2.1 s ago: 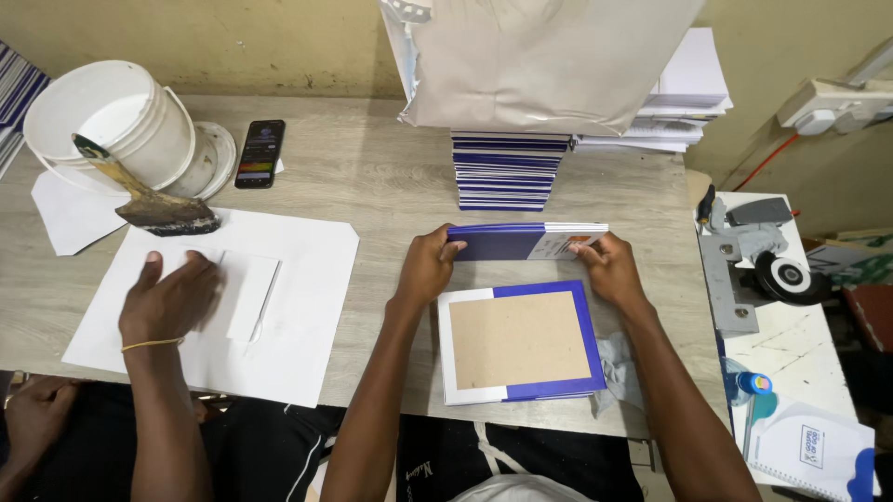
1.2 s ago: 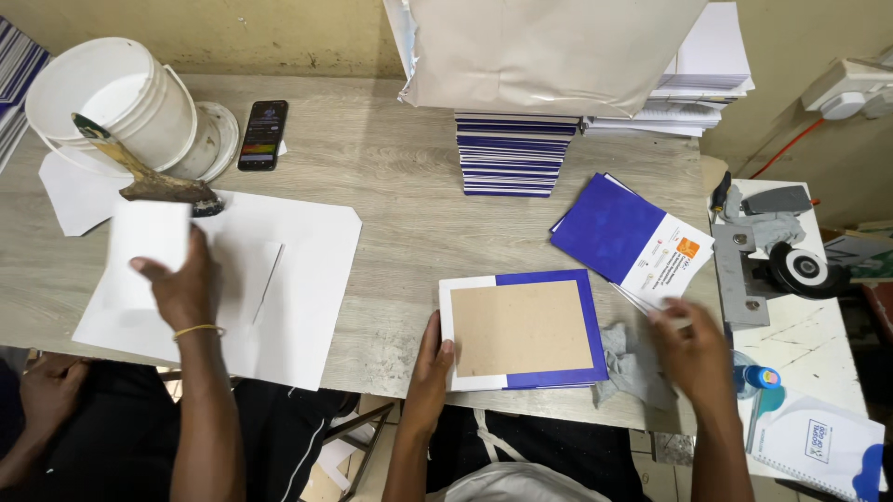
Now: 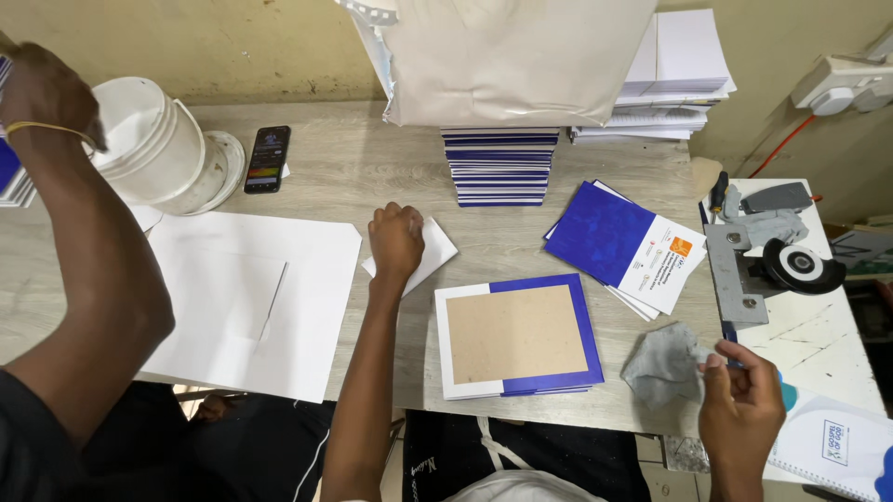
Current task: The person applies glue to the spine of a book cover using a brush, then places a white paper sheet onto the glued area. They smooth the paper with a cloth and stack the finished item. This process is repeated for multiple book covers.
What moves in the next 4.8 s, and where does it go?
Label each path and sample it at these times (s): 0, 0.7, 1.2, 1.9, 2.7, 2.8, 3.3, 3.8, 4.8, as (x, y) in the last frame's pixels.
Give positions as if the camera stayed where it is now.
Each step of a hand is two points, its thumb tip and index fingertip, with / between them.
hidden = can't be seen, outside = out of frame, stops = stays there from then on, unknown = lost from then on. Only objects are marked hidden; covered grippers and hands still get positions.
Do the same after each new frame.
blue and white cover board: (516, 336) (516, 336) (516, 336) (506, 286) (524, 347) (526, 348) (533, 361) (526, 374) (524, 375)
white paper sheet: (421, 254) hidden (478, 352) (501, 341) (524, 365) (527, 366) (536, 380) (525, 392) (524, 391)
left hand: (409, 226)/(418, 226) (472, 373)/(470, 366) (437, 324)/(439, 324) (457, 319)/(432, 299) (440, 339)/(429, 313) (441, 341)/(429, 316) (446, 350)/(435, 329) (437, 350)/(439, 339) (422, 351)/(429, 328)
right hand: (716, 357)/(722, 346) (515, 393)/(519, 389) (588, 301)/(587, 307) (581, 312)/(593, 290) (617, 311)/(618, 322) (618, 310)/(618, 322) (626, 312)/(625, 330) (631, 319)/(631, 331) (623, 326)/(612, 338)

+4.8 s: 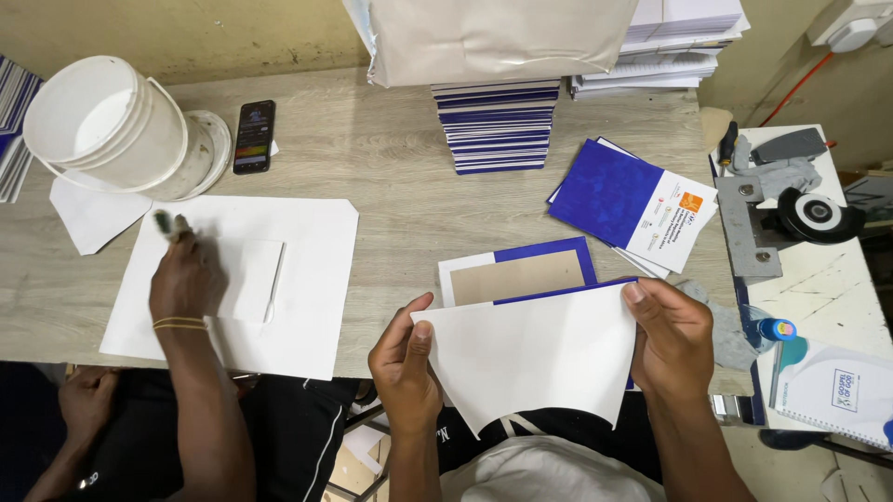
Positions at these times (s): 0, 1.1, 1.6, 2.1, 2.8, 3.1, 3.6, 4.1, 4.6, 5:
blue and white cover board: (530, 340) (538, 348) (522, 273) (531, 296) (523, 301) stops
white paper sheet: (530, 357) (539, 357) (519, 274) (530, 298) (521, 301) stops
grey cloth: (723, 329) (723, 329) (723, 329) (723, 329) (581, 291) (568, 240) (608, 275) (413, 274) (407, 343) (405, 276)
left hand: (424, 323)/(429, 299) (435, 315)/(458, 332) (451, 317)/(460, 317) (459, 337)/(464, 312) (574, 292)/(537, 247) (575, 292)/(531, 255) (588, 319)/(536, 271) (592, 350)/(564, 292) (614, 365)/(568, 297) (599, 353)/(569, 318)
right hand: (630, 286)/(619, 299) (634, 272)/(612, 264) (615, 313)/(605, 331) (618, 333)/(608, 355) (596, 320)/(608, 326) (590, 267)/(599, 281) (652, 320)/(656, 298) (461, 314)/(455, 307) (448, 380)/(458, 385) (448, 274)/(455, 270)

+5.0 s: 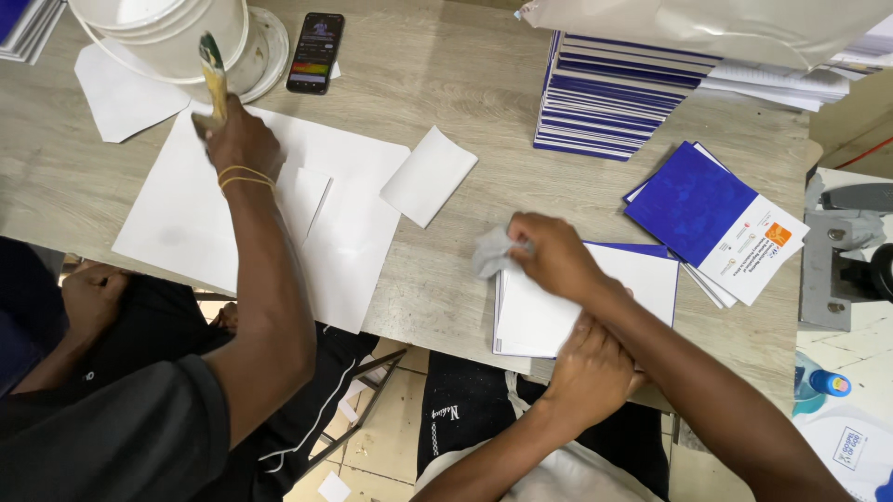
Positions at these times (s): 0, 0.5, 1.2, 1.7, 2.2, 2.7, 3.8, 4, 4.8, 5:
blue and white cover board: (587, 304) (587, 304) (587, 304) (611, 311) (753, 233) (763, 243) stops
blue and white cover board: (577, 302) (577, 302) (577, 302) (577, 302) (577, 302) (577, 302) (577, 302) (593, 255) (623, 334) (624, 340)
white paper sheet: (586, 304) (586, 304) (586, 304) (611, 311) (753, 233) (763, 243) stops
white paper sheet: (428, 176) (428, 176) (428, 176) (428, 176) (444, 165) (450, 173) (579, 310) (581, 310) (619, 354) (617, 361)
grey cloth: (497, 251) (515, 245) (670, 389) (716, 369) (704, 379) stops
left hand: (653, 372)/(627, 328) (669, 380)/(633, 325) (645, 376)/(632, 314) (648, 389)/(656, 328) (451, 143)/(442, 133) (441, 136)/(443, 138) (516, 261)/(494, 257) (525, 265)/(504, 242) (532, 301)/(520, 261) (530, 305)/(526, 284)
right hand: (508, 253)/(521, 251) (524, 244)/(537, 238) (689, 392)/(678, 397) (710, 337)/(710, 314) (811, 283)/(804, 269) (782, 313)/(781, 303) (660, 282)/(672, 272) (656, 287)/(667, 274) (765, 306)/(757, 345) (760, 313)/(761, 344)

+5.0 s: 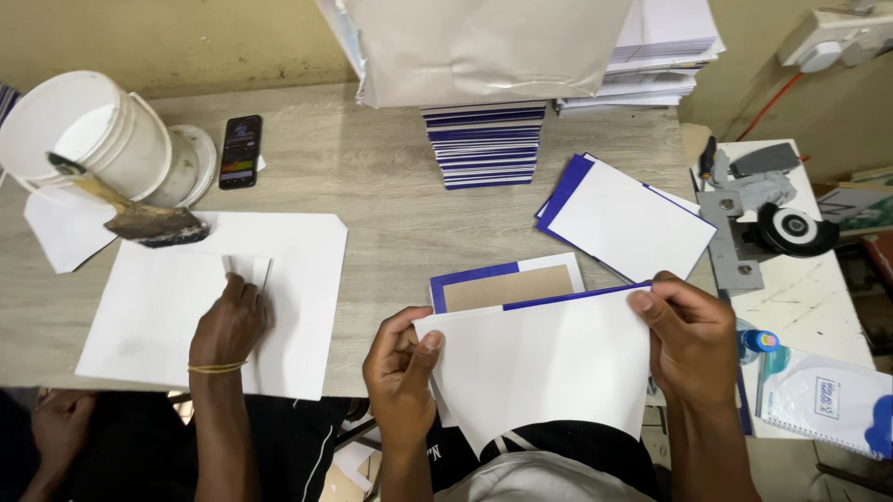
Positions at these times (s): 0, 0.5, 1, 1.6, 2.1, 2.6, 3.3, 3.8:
blue and white cover board: (537, 344) (539, 353) (538, 358) (533, 361) (548, 363) (549, 363) (487, 326) (514, 285)
white paper sheet: (537, 365) (539, 371) (537, 377) (533, 380) (548, 380) (550, 379) (484, 332) (512, 285)
left hand: (436, 333)/(432, 315) (433, 332)/(436, 322) (418, 344)/(429, 372) (430, 349)/(422, 324) (438, 355)/(444, 342) (441, 349)/(448, 333) (358, 330)/(380, 363) (438, 340)/(433, 380)
right hand: (634, 292)/(645, 319) (636, 300)/(646, 316) (634, 303)/(649, 319) (632, 301)/(638, 326) (642, 297)/(647, 317) (645, 299)/(651, 316) (589, 336)/(603, 360) (615, 311)/(620, 340)

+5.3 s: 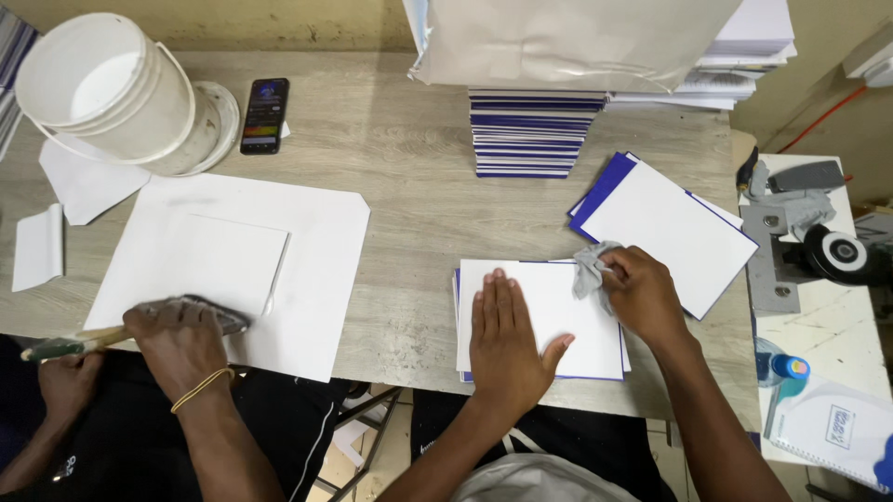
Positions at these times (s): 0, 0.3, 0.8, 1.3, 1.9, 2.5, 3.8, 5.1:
bunch of blue and white printed covers: (601, 190) (601, 190) (601, 190) (601, 190) (601, 190) (601, 190) (631, 225) (663, 224)
blue and white cover board: (541, 319) (541, 319) (541, 319) (541, 321) (523, 326) (669, 234) (633, 232) (662, 223)
white paper sheet: (540, 319) (540, 319) (540, 319) (540, 321) (521, 326) hidden hidden hidden
grey cloth: (593, 269) (498, 272) (455, 441) (693, 346) (637, 355) stops
left hand: (573, 335)/(513, 284) (612, 382)/(587, 334) (618, 379)/(601, 323) (463, 335)/(462, 296) (450, 333)/(447, 328) (593, 200)/(613, 182) (573, 219)/(565, 193) (677, 224)/(657, 175)
right hand: (601, 275)/(597, 263) (497, 269)/(499, 275) (465, 447)/(465, 455) (692, 348)/(702, 332) (646, 330)/(647, 305) (727, 293)/(723, 289) (685, 244)/(712, 222) (682, 201)/(729, 191)

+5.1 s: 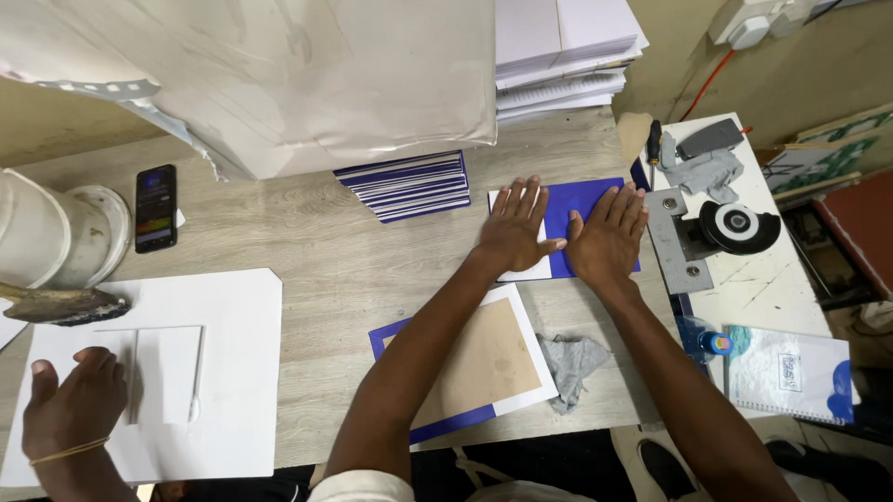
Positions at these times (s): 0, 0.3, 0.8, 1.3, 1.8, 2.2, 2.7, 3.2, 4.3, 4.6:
blue and white cover board: (472, 363) (472, 363) (472, 363) (472, 363) (472, 363) (472, 363) (472, 363) (472, 363) (449, 430) (452, 437)
white paper sheet: (119, 376) (119, 376) (119, 376) (119, 376) (330, 281) (337, 336) outside (453, 393) (452, 450) (456, 464)
grey cloth: (572, 367) (572, 367) (572, 367) (572, 367) (597, 367) outside stops
left hand: (567, 240)/(542, 193) (562, 248)/(541, 199) (556, 220)/(526, 180) (326, 371)/(329, 363) (298, 246)/(307, 244) (312, 334)/(316, 331) (391, 481)/(392, 478) (371, 367)/(348, 353) (349, 424)/(344, 396) (346, 438)/(346, 412)
right hand: (573, 212)/(614, 192) (554, 205)/(577, 174) (553, 204)/(575, 177) (573, 324)/(561, 331) (609, 375)/(629, 327) (566, 378)/(568, 359) (475, 497)/(474, 491) (513, 322)/(527, 309) (545, 347)/(549, 355) (548, 349)/(557, 360)

